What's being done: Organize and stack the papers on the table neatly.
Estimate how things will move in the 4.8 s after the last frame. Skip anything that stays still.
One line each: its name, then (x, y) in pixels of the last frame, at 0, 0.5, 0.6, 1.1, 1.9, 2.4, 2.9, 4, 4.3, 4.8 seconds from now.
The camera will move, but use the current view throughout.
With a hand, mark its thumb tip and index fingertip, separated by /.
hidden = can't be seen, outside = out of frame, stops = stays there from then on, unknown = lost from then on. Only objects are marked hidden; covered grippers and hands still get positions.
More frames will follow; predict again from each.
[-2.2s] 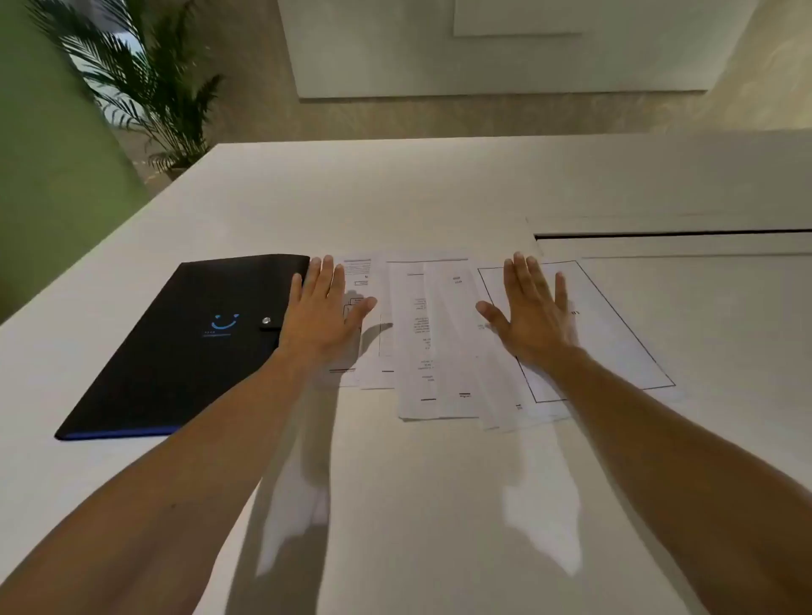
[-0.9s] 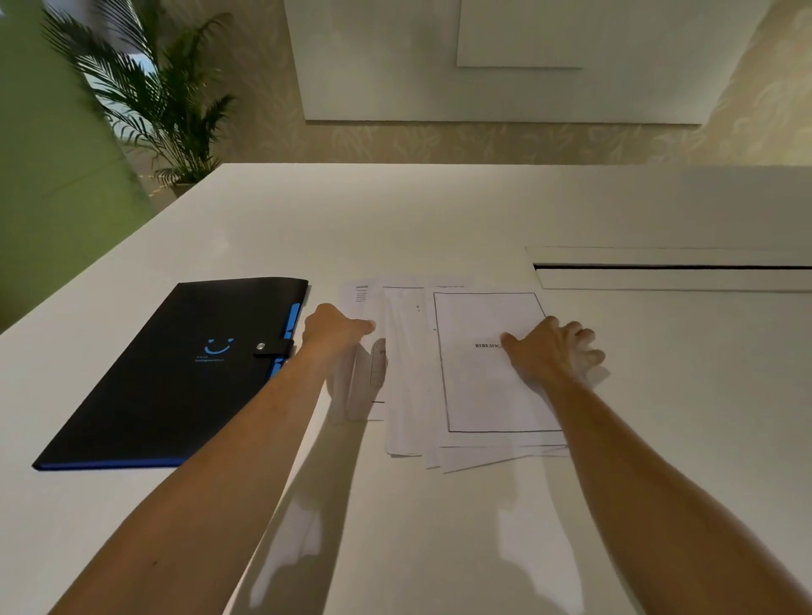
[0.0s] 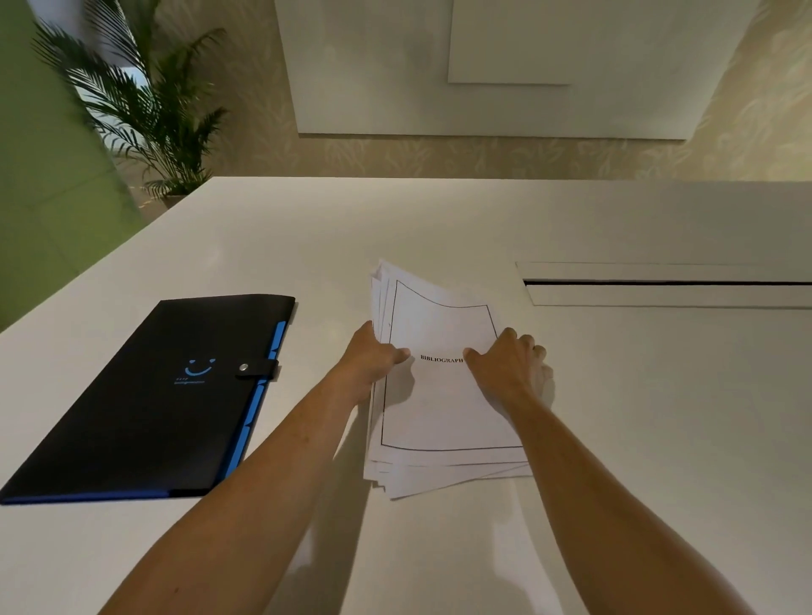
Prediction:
stack of white printed papers: (444, 374) (424, 294) (421, 257) (416, 266) (418, 270) (414, 268) (417, 270) (408, 251) (416, 272) (410, 276)
left hand: (407, 352)/(390, 332) (380, 279)/(367, 246) (374, 245)/(356, 212) (364, 222)/(331, 193) (361, 244)/(353, 236) (347, 243)/(351, 224) (354, 263)/(358, 242) (368, 280)/(355, 266) (346, 294)/(301, 277) (327, 258)/(315, 246)
right hand: (474, 349)/(502, 348) (477, 293)/(479, 282) (478, 258)/(483, 246) (471, 265)/(490, 219) (473, 285)/(484, 258) (474, 281)/(488, 245) (478, 300)/(482, 273) (465, 311)/(481, 289) (498, 298)/(501, 278) (496, 275)/(504, 249)

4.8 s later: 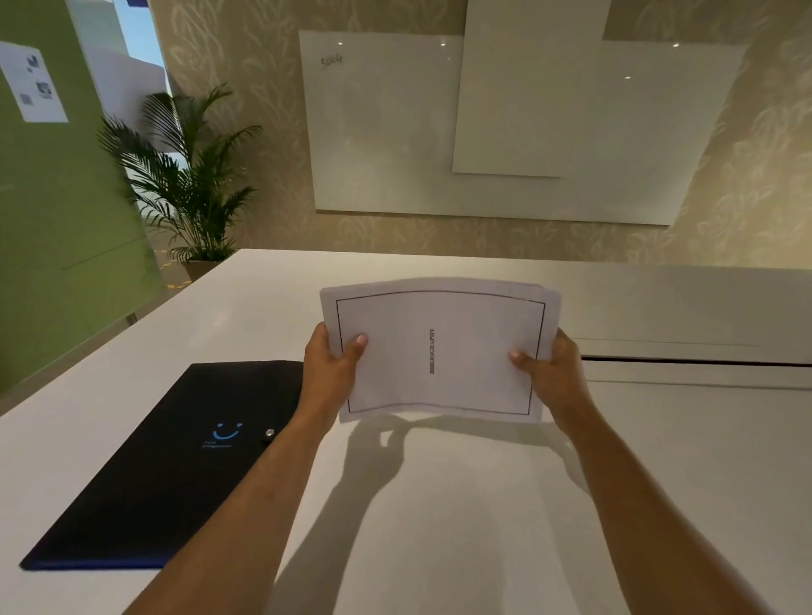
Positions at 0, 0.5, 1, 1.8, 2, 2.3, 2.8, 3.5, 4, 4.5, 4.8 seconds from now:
stack of white printed papers: (434, 351) (427, 366) (429, 367) (441, 328) (428, 325) (423, 325) (432, 329) (431, 348) (428, 369) (422, 430) (424, 437)
left hand: (361, 333)/(350, 322) (364, 376)/(341, 355) (358, 378)/(349, 360) (385, 340)/(373, 328) (388, 333)/(367, 323) (384, 316)/(370, 300) (386, 306)/(372, 290) (382, 348)/(383, 327) (372, 360)/(377, 348) (375, 422)/(363, 404) (379, 429)/(364, 413)
right hand: (510, 352)/(517, 330) (502, 388)/(518, 358) (500, 384)/(504, 366) (494, 379)/(502, 366) (467, 390)/(474, 373) (480, 382)/(524, 367) (483, 331)/(490, 316) (481, 374)/(482, 356) (485, 383)/(481, 369) (471, 432)/(470, 422) (471, 445)/(481, 437)

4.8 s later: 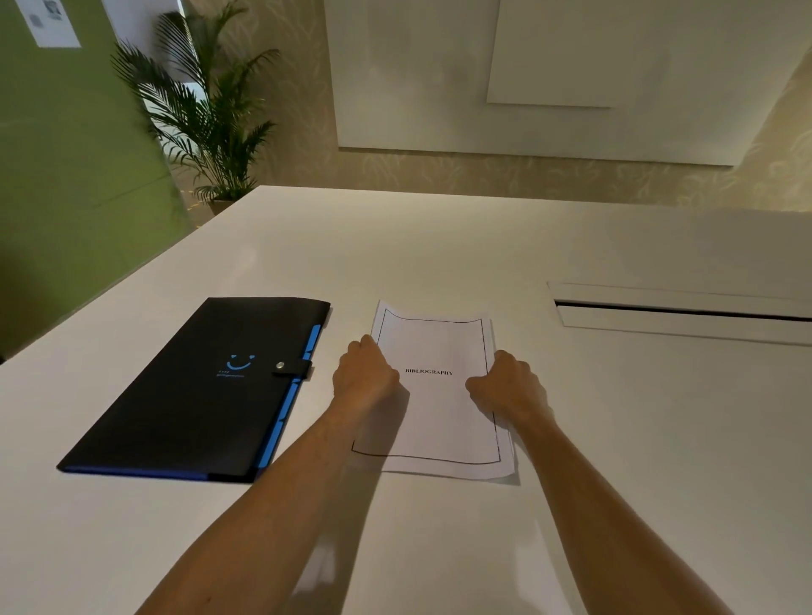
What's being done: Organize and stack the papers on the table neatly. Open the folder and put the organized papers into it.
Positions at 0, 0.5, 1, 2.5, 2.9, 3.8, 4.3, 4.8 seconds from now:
black and blue smiley folder: (209, 377) (209, 377) (209, 377) (214, 373) (236, 352) (251, 353) (258, 361) (258, 361)
left hand: (387, 368)/(374, 352) (340, 353)/(337, 337) (258, 383)/(269, 352) (302, 361)/(301, 350) (303, 306)/(286, 302) (293, 331)/(316, 276) (363, 366)/(326, 349) (362, 374)/(327, 355)
right hand: (480, 388)/(491, 381) (423, 358)/(431, 336) (282, 369)/(296, 362) (333, 345)/(333, 332) (356, 331)/(350, 321) (367, 318)/(391, 305) (465, 364)/(495, 364) (471, 358)/(491, 372)

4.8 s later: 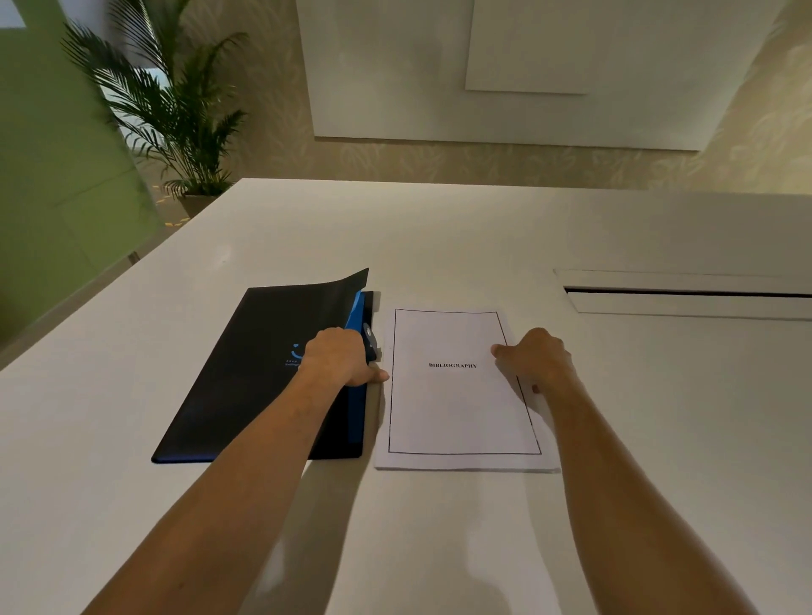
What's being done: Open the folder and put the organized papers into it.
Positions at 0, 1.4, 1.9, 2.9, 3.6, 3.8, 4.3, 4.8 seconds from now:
stack of white printed papers: (454, 373) (457, 376) (468, 313) (442, 325) (446, 310) (435, 320) (456, 303) (506, 260)
black and blue smiley folder: (279, 364) (279, 364) (279, 362) (346, 364) (355, 362) (364, 364) (362, 355) (365, 351)
left hand: (388, 371)/(349, 354) (389, 372)/(347, 343) (343, 349)/(342, 339) (401, 323)/(396, 323) (391, 307)/(391, 291) (405, 313)/(401, 302) (394, 301)/(398, 289) (400, 302)/(398, 278)
right hand: (498, 349)/(520, 362) (500, 371)/(507, 359) (518, 319)/(520, 299) (484, 304)/(474, 287) (487, 283)/(479, 270) (465, 303)/(462, 293) (504, 279)/(504, 288) (554, 279)/(550, 258)

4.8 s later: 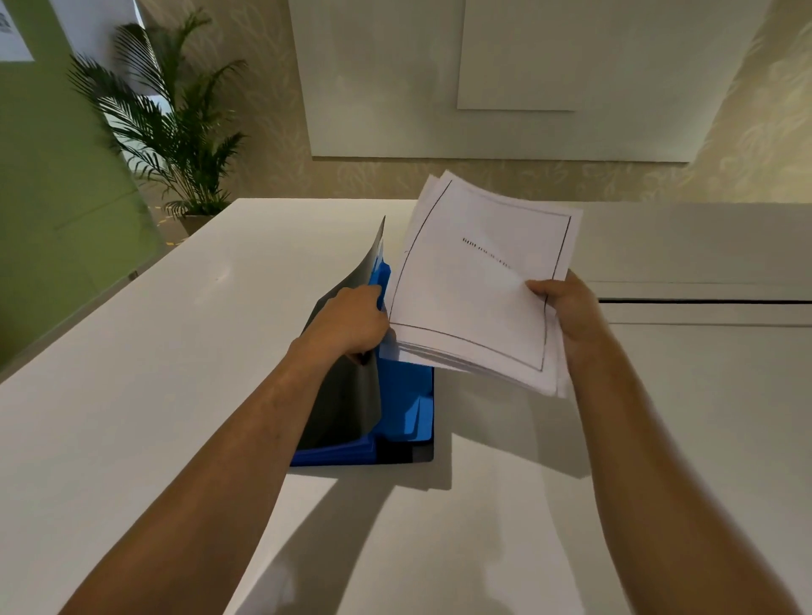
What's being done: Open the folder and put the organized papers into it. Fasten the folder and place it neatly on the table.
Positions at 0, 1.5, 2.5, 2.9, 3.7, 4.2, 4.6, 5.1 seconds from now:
stack of white printed papers: (485, 273) (438, 418) hidden hidden hidden hidden hidden hidden
black and blue smiley folder: (346, 364) (385, 375) (400, 380) (400, 380) (399, 381) (399, 382) (412, 378) (460, 312)
left hand: (380, 315)/(378, 292) (427, 329)/(432, 318) (456, 384)/(449, 367) (452, 383)/(451, 359) (452, 386)/(455, 367) (377, 377)/(351, 357) (364, 369)/(336, 357) (422, 325)/(396, 298)
right hand: (528, 290)/(524, 269) (412, 355)/(425, 322) (501, 359)/(511, 350) (465, 378)/(459, 373) (460, 388)/(458, 376) (469, 401)/(483, 397) (471, 393)/(476, 395) (509, 354)/(521, 317)

